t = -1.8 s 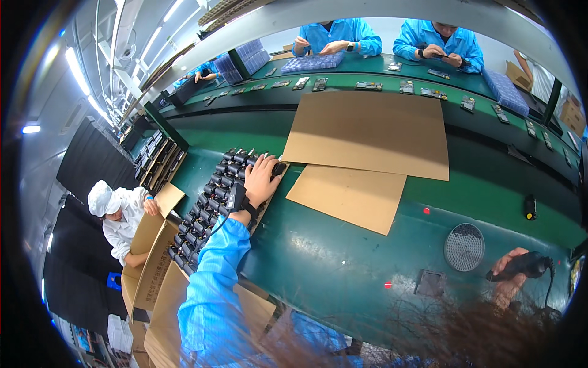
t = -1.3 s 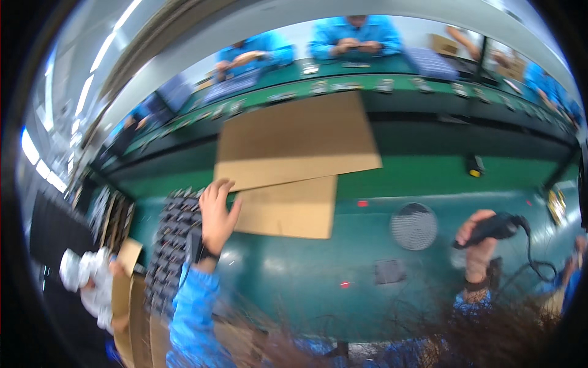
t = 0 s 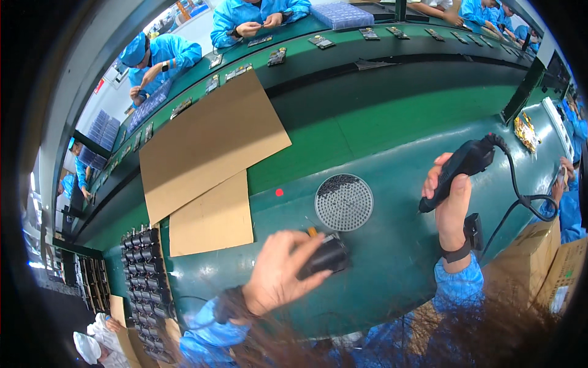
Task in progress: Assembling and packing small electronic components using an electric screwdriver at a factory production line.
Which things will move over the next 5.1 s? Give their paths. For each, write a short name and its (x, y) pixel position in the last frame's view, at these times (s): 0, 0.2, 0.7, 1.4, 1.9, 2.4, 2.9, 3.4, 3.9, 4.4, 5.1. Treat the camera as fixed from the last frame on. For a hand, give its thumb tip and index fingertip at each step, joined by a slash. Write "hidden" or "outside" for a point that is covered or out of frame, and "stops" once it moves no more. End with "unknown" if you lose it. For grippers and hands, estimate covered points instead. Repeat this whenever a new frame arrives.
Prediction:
black electric screwdriver: (459, 168) (463, 180) (412, 183) (394, 179) (399, 174) (398, 173) (412, 222) (378, 244) (365, 251) (387, 216) (410, 178)
left hand: (323, 275)/(321, 236) (328, 277)/(331, 246) (329, 279)/(333, 247) (328, 280)/(326, 249) stops
right hand: (465, 175)/(437, 161) (475, 194)/(438, 170) (447, 211)/(382, 179) (415, 204)/(369, 178) (429, 191)/(375, 172) (428, 191)/(374, 172) (473, 250)/(384, 214) (424, 283)/(345, 240) (392, 291)/(336, 244) (443, 237)/(361, 208) (447, 193)/(392, 166)

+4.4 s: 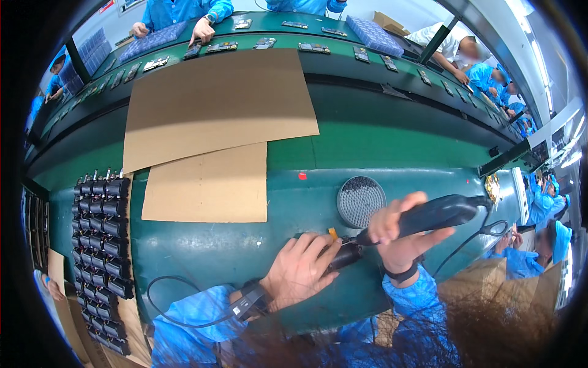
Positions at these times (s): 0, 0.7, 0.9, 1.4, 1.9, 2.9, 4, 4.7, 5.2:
black electric screwdriver: (424, 217) (431, 194) (435, 196) (442, 197) (417, 236) (405, 237) (442, 192) (432, 196) (437, 202)
black printer module with ribbon cable: (340, 255) (340, 251) (342, 251) (331, 251) (337, 252) (336, 251) (330, 254) (315, 254) (252, 261)
left hand: (333, 274)/(339, 244) (327, 270)/(337, 241) (331, 272)/(344, 243) (317, 268)/(320, 233) (327, 269)/(331, 234) (334, 270)/(341, 237) (326, 270)/(331, 235) (309, 272)/(312, 240) (259, 281)/(261, 252)
right hand: (460, 236)/(405, 207) (458, 210)/(416, 182) (454, 215)/(415, 187) (459, 218)/(420, 182) (448, 266)/(387, 228) (418, 267)/(362, 228) (454, 199)/(420, 188) (459, 194)/(428, 187) (464, 193)/(438, 189)

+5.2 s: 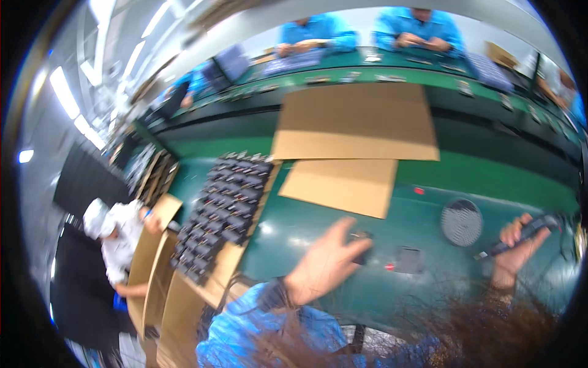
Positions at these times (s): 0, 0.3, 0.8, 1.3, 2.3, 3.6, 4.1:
black printer module with ribbon cable: (356, 247) (344, 260) (223, 261) hidden hidden hidden hidden
large brown cardboard sheet: (356, 121) (356, 121) (356, 121) (356, 121) (317, 81) (351, 128) (395, 157)
left hand: (355, 266)/(367, 241) (344, 281)/(359, 258) (231, 270)/(215, 246) (293, 174)/(280, 151) (253, 132)/(258, 132) (259, 152)/(264, 149) (303, 164)/(306, 160)
right hand: (546, 228)/(525, 221) (534, 219)/(516, 212) (538, 227)/(521, 217) (537, 227)/(513, 219) (536, 228)/(513, 218) (537, 225)/(515, 218) (547, 230)/(528, 219)

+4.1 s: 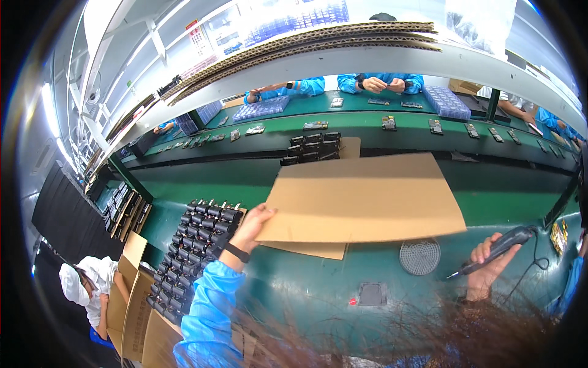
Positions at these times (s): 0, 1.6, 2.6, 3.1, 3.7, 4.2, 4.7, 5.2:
black electric screwdriver: (496, 250) (515, 257) stops
large brown cardboard sheet: (360, 200) (435, 223) stops
bunch of four black printer modules: (321, 152) (324, 162) (325, 214) stops
bunch of three black printer modules: (292, 155) (292, 155) (289, 161) (284, 182) (282, 208) stops
left hand: (274, 210)/(277, 205) (329, 171)/(332, 162) (305, 160)/(297, 145) (296, 188)/(290, 175) (295, 191)/(291, 186) (369, 195)/(361, 178) (326, 154)/(319, 137) (332, 143)/(316, 142)
right hand: (518, 244)/(496, 239) (534, 253)/(517, 246) (533, 252)/(516, 246) (531, 250)/(515, 244) stops

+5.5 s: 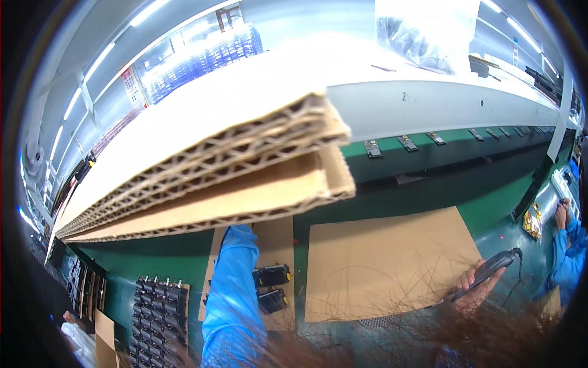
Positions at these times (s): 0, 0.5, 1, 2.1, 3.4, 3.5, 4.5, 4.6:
black electric screwdriver: (484, 273) (479, 272) (479, 274) (470, 268) (468, 275) (461, 278) (463, 284) (463, 287)
large brown cardboard sheet: (388, 266) (388, 266) (388, 266) (398, 247) (268, 227) stops
bunch of three black printer modules: (246, 205) (246, 212) (251, 252) (220, 301) (220, 301) hidden hidden hidden
black printer module with yellow gear: (272, 301) (272, 301) (272, 301) hidden (273, 299) (274, 298) (339, 354) (339, 354)
left hand: (255, 194)/(246, 192) (254, 213)/(246, 208) (260, 249)/(252, 246) (336, 272)/(333, 251) (272, 305)/(265, 288) (278, 310)/(270, 298) (334, 366)/(341, 345) outside/(343, 346)
right hand: (502, 266)/(480, 266) (503, 263)/(481, 260) (503, 263)/(481, 262) (492, 256)/(470, 258) (493, 262)/(466, 262) (487, 266)/(458, 268) (490, 279)/(453, 278) (491, 285)/(453, 278)

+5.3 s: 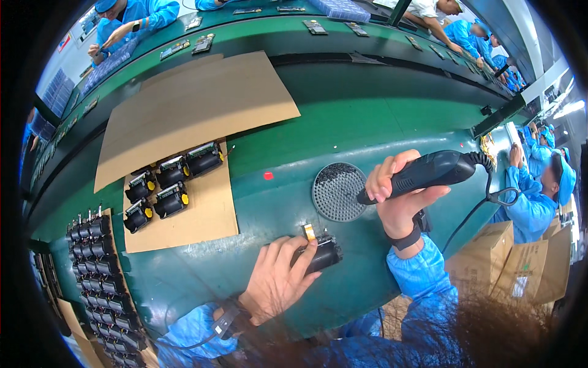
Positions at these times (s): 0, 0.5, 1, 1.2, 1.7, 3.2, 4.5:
black electric screwdriver: (421, 175) (413, 174) (426, 225) (412, 233) (409, 237) (411, 179) (388, 242)
right hand: (455, 196)/(394, 166) (442, 194)/(382, 168) (472, 249)/(398, 222) (456, 263)/(378, 231) (449, 272)/(374, 236) (449, 198)/(391, 167) (431, 267)/(357, 237)

